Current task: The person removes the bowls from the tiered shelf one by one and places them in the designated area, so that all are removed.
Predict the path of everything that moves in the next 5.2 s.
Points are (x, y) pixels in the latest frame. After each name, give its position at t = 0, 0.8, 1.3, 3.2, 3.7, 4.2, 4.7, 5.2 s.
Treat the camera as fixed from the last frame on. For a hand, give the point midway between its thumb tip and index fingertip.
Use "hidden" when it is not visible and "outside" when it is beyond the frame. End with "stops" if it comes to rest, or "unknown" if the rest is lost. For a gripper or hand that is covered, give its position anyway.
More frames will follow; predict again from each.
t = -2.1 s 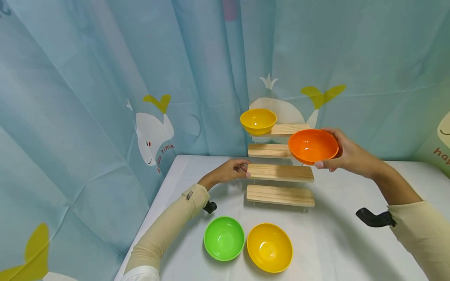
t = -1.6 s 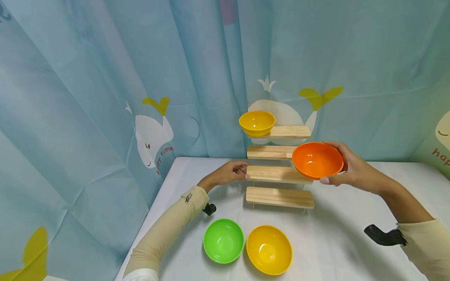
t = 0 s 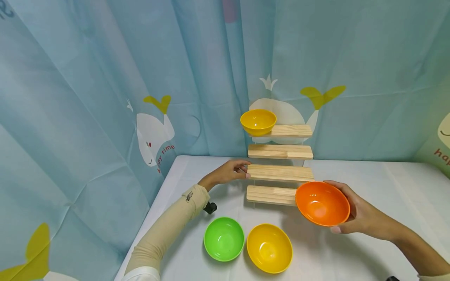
orange plastic bowl: (322, 204) (324, 224) (322, 234) hidden hidden (321, 254) stops
right hand: (336, 205) (338, 223) (337, 232) unknown

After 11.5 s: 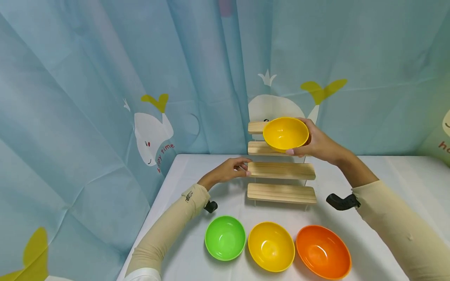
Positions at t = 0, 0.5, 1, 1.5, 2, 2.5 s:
yellow plastic bowl: hidden (291, 145) (301, 153) (312, 163) (324, 177) (342, 192)

